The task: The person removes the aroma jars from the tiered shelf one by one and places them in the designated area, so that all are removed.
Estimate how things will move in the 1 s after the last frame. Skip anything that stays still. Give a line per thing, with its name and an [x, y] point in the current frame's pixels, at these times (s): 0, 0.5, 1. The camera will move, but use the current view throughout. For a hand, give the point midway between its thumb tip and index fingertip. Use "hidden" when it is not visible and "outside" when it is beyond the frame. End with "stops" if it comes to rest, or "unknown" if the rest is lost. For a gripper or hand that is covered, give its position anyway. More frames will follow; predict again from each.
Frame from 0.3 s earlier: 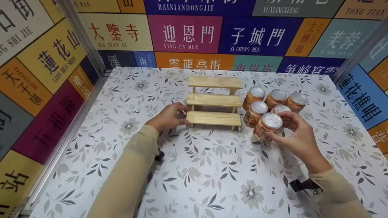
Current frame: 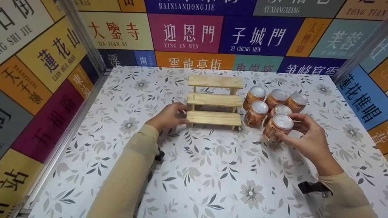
orange can with silver lid: [278, 128] [288, 131] [298, 130]
right hand: [287, 123] [297, 125] [307, 123]

